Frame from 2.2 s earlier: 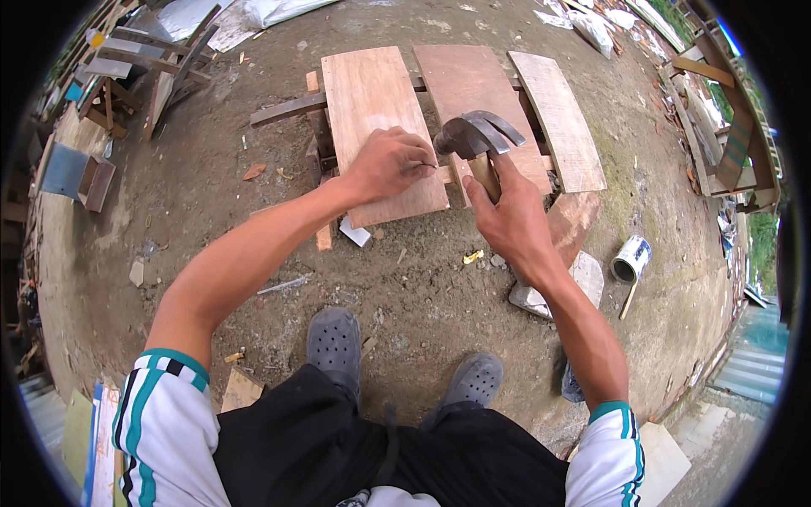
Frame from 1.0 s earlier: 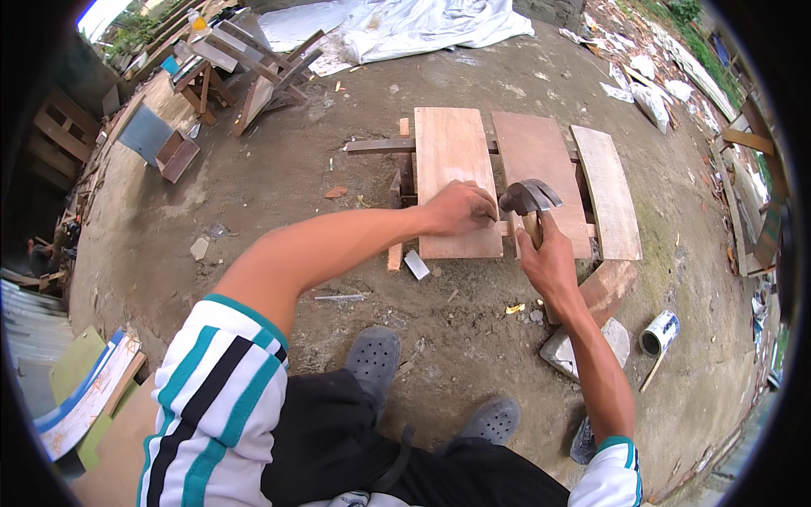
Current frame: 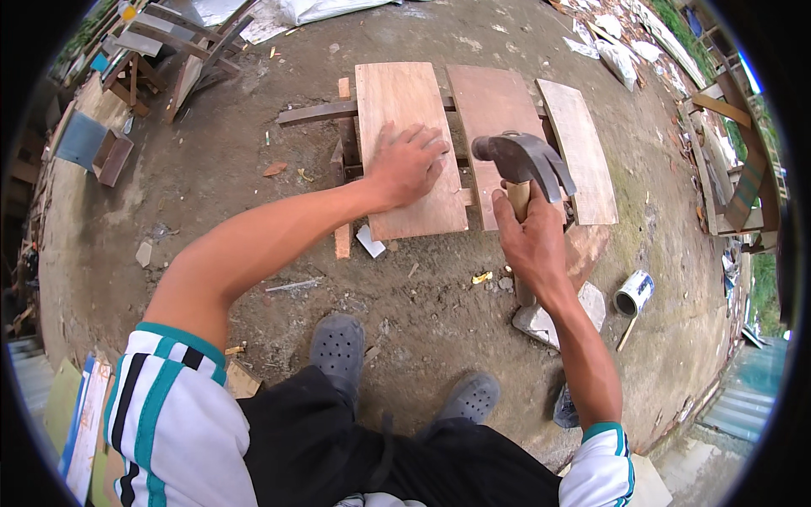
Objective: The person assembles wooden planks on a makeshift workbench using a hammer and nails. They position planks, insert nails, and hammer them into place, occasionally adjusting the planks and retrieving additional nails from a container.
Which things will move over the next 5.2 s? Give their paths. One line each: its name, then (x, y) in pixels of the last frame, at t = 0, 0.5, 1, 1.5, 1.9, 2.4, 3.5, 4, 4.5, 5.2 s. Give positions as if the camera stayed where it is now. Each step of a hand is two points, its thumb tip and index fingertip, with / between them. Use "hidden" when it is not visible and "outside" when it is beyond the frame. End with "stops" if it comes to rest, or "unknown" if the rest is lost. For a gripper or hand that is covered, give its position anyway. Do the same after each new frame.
claw hammer with wooden handle: (518, 198) (526, 203) (507, 221) (510, 221) (513, 233) (508, 215) (519, 196) (487, 208) (497, 195) (488, 202)
right hand: (495, 200)/(505, 197) (499, 199)/(505, 195) (493, 219)/(498, 206) (494, 221)/(498, 205) (501, 232)/(502, 208) (485, 205)/(491, 188) (496, 192)/(500, 186) (486, 221)/(484, 206) (490, 203)/(493, 196) (497, 215)/(493, 197)

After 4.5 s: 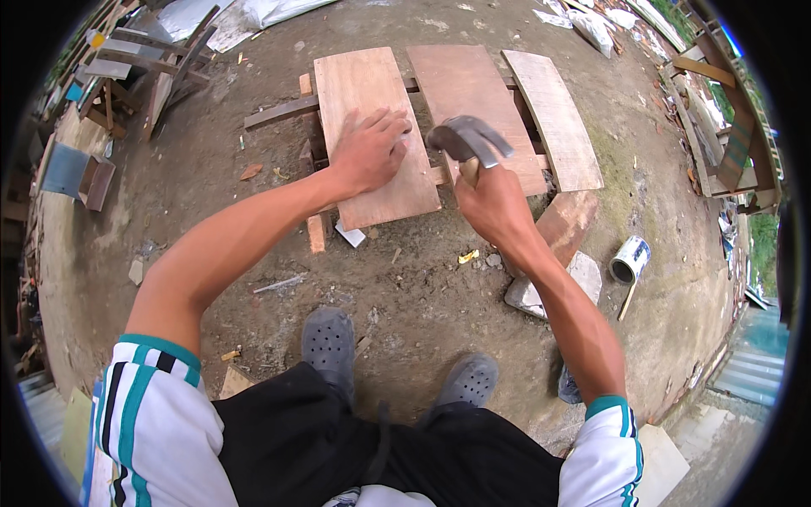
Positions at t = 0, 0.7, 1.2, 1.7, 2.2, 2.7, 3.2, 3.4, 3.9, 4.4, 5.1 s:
claw hammer with wooden handle: (470, 169) (462, 177) (491, 164) (460, 183) (487, 168) (466, 301) (509, 280) (543, 196) (506, 172) (586, 171) (543, 231)
left hand: (401, 142)/(405, 124) (406, 140)/(409, 122) (404, 141)/(407, 122) (406, 139)/(408, 122) (406, 139)/(406, 122) (429, 159)/(424, 127) (461, 178)/(455, 126) (449, 132)/(442, 100) unknown
right hand: (463, 177)/(466, 170) (471, 188)/(467, 171) (466, 168)/(468, 165) (463, 180)/(465, 164) (477, 176)/(474, 158) (466, 306)/(465, 284) (494, 286)/(495, 263) (516, 191)/(521, 182) (485, 176)/(496, 175) (567, 168)/(567, 169) (532, 230)/(536, 212)

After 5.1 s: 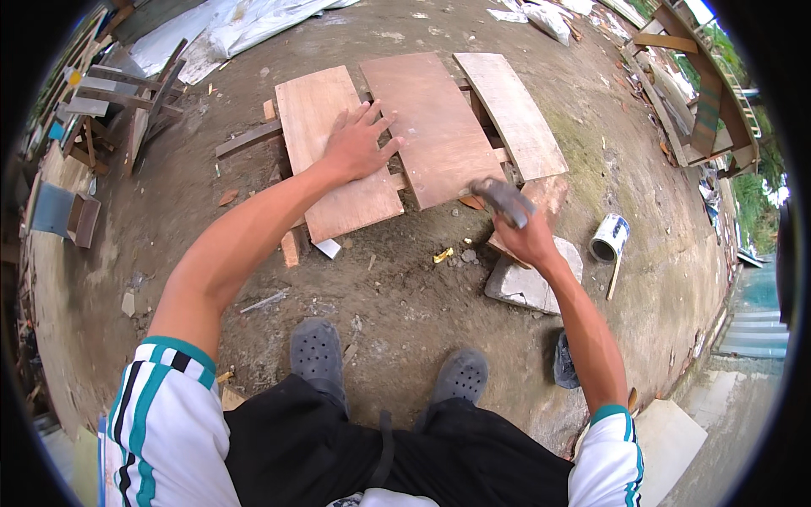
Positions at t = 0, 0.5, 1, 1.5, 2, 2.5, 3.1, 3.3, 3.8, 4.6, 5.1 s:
claw hammer with wooden handle: (508, 219) (469, 314) stops
left hand: (402, 144)/(393, 114) (384, 231)/(387, 177) (384, 233)/(388, 178) (374, 229)/(388, 181) (402, 264)/(403, 239) (433, 354)/(447, 338) (450, 335)/(459, 317) (448, 336)/(457, 318) (448, 335)/(457, 318) (440, 338)/(449, 319) (401, 320)/(404, 302)
right hand: (499, 221)/(501, 203) (463, 323)/(456, 308) (468, 200)/(452, 207) (466, 191)/(456, 200) (508, 265)/(511, 272) (585, 352)/(580, 356) (564, 360)/(562, 356) (562, 362)/(560, 359) (560, 356)/(560, 353) (558, 354)/(558, 350) (474, 312)/(470, 310)

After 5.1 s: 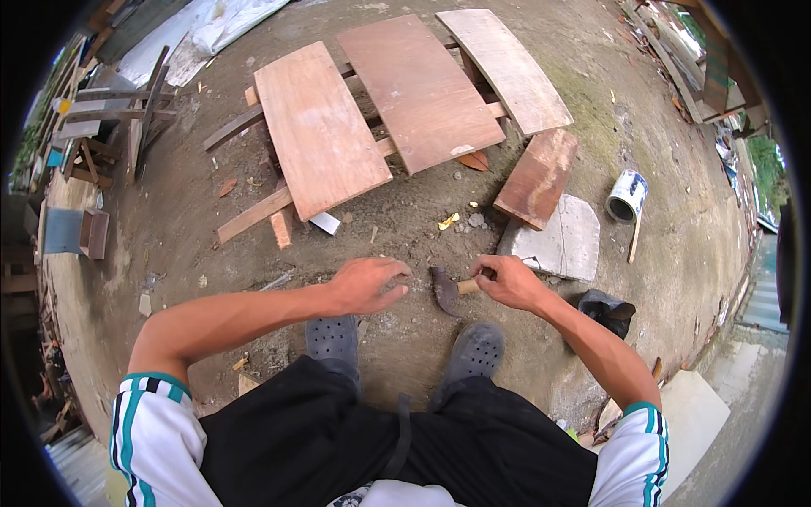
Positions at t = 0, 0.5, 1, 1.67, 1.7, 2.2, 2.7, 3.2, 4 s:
claw hammer with wooden handle: (474, 285) (474, 285) (474, 285) (479, 286) (480, 286) (483, 285) (464, 286) (325, 163) (320, 178)
small metal nail: hidden (375, 199) (313, 158) (299, 176) (300, 176) (303, 179) (311, 178) (307, 179) (304, 184)
left hand: (403, 292)/(406, 273) (373, 219)/(368, 198) (308, 166)/(315, 154) (300, 180)/(301, 177) (300, 180)/(301, 177) (302, 186)/(304, 182) (308, 185)/(309, 179) stops
right hand: (481, 279)/(477, 277) (385, 199)/(378, 200) (326, 153)/(336, 159) (459, 283)/(465, 277) (460, 284)/(465, 278) (481, 297)/(469, 277) (464, 299)/(455, 276) (312, 171)/(338, 160) (313, 186)/(334, 170)

